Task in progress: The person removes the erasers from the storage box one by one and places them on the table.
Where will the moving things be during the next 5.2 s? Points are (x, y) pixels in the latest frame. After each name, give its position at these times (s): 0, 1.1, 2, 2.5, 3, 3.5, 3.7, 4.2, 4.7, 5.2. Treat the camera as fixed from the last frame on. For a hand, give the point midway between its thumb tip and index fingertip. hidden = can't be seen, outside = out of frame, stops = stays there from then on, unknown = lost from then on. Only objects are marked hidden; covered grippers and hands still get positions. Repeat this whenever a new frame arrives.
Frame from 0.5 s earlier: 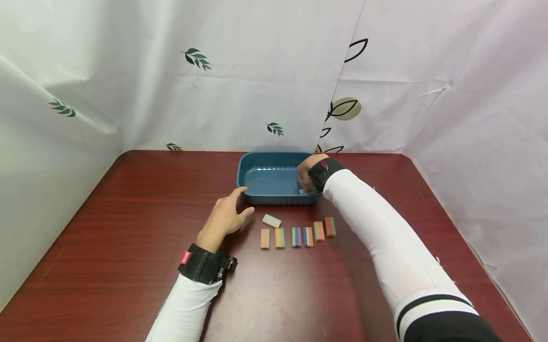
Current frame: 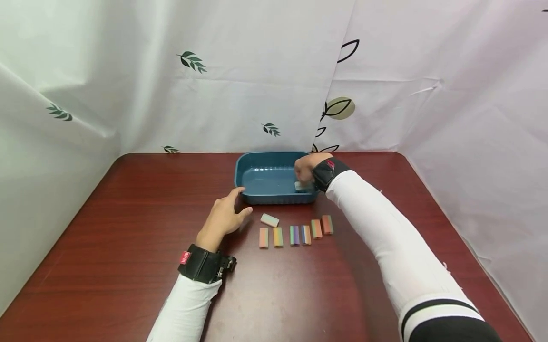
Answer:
pale gray-green eraser: (301, 186) (294, 179) (293, 202) (290, 211) (291, 217) stops
right hand: (306, 181) (295, 179) (294, 200) (291, 209) (288, 215) (289, 215) (290, 215) (291, 215) (290, 213) (291, 200)

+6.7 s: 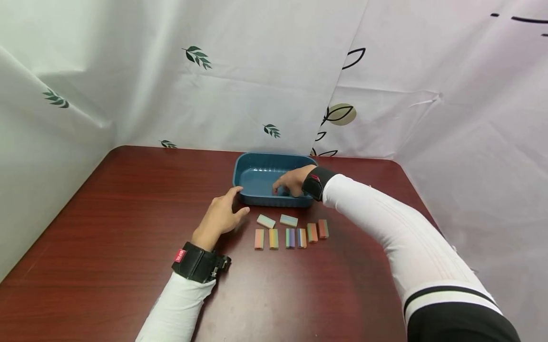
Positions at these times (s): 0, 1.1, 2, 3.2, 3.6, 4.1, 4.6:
pale gray-green eraser: hidden hidden (292, 189) (298, 181) (305, 186) (315, 199) hidden
right hand: (286, 195) (304, 192) (292, 193) (294, 178) (302, 182) (313, 196) unknown

